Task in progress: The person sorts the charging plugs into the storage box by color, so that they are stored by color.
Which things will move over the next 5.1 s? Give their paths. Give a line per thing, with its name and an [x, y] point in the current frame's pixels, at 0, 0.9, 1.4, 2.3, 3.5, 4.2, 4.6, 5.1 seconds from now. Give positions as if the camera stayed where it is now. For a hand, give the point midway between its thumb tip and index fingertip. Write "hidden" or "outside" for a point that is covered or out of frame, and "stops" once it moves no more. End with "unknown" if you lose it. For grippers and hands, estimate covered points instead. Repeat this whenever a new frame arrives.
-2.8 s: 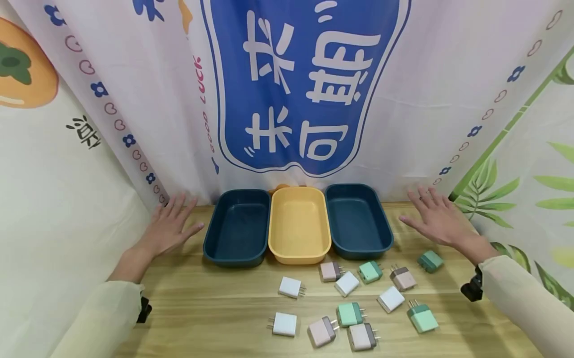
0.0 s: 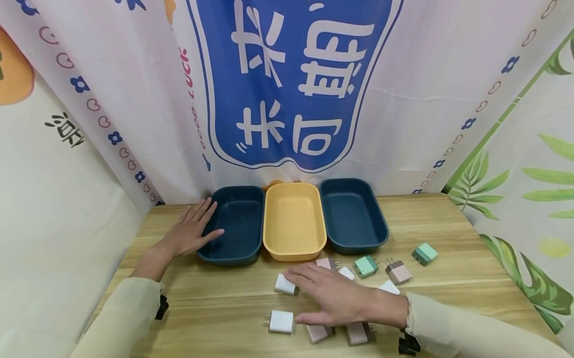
white charging plug: [281, 321] [281, 321] [281, 321] [282, 318] [271, 269] [260, 238] [258, 225] [254, 209]
right hand: [280, 295] [272, 309] [272, 318] [272, 317] [261, 270] [252, 240] [249, 226] [246, 209]

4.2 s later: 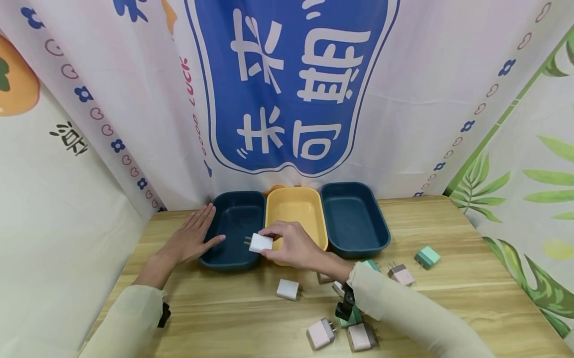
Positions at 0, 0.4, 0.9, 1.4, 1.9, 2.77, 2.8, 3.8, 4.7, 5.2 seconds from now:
white charging plug: [261, 243] [259, 230] [255, 214] [253, 210] [252, 209] [245, 224] stops
right hand: [253, 244] [250, 230] [247, 214] [245, 209] [245, 208] [248, 206] [248, 206] [256, 218] [268, 247] [275, 269]

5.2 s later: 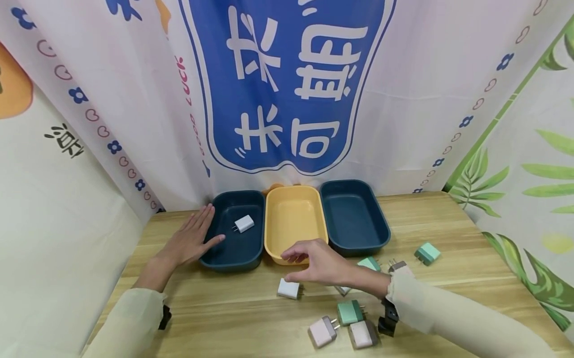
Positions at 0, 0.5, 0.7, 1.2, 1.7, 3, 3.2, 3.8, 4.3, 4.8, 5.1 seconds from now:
white charging plug: [288, 288] [288, 288] [288, 288] [288, 288] [288, 287] [284, 290] [281, 289] [270, 285] [265, 264] [259, 251] [255, 242]
right hand: [275, 269] [282, 283] [282, 286] [283, 288] [279, 289] [275, 290] [271, 289] [261, 284] [255, 266] [248, 251] [245, 242]

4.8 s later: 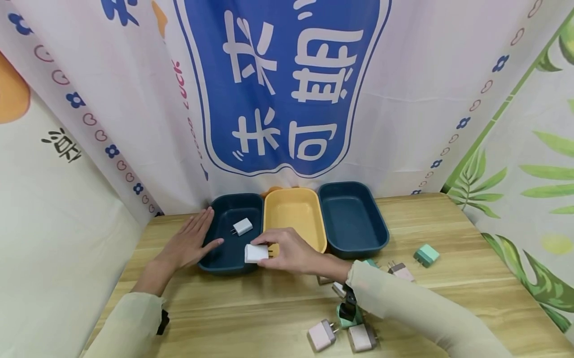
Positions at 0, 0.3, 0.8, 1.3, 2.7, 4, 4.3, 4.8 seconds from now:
white charging plug: [257, 254] [253, 245] [250, 233] [247, 225] [245, 227] [232, 239] stops
right hand: [246, 254] [243, 245] [241, 232] [239, 224] [236, 221] [256, 229] [263, 235] [281, 250]

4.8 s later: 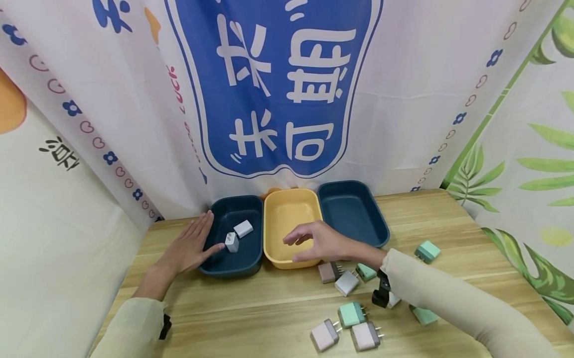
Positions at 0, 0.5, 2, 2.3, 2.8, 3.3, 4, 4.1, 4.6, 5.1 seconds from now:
white charging plug: [346, 282] [346, 282] [347, 283] [348, 284] [349, 285] [350, 285] [347, 283] [345, 280] [335, 277] [321, 270]
right hand: [280, 251] [298, 265] [333, 284] [335, 285] [337, 286] [337, 286] [335, 283] [333, 282] [324, 279] [311, 273]

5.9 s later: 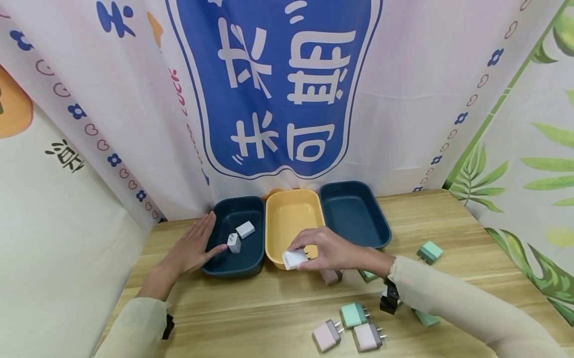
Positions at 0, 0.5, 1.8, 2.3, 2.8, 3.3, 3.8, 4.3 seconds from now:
white charging plug: [295, 259] [286, 250] [261, 230] [255, 229] [249, 229] [249, 232] [239, 255] [239, 255]
right hand: [285, 261] [275, 252] [251, 230] [244, 228] [239, 228] [239, 231] [242, 229] [250, 230]

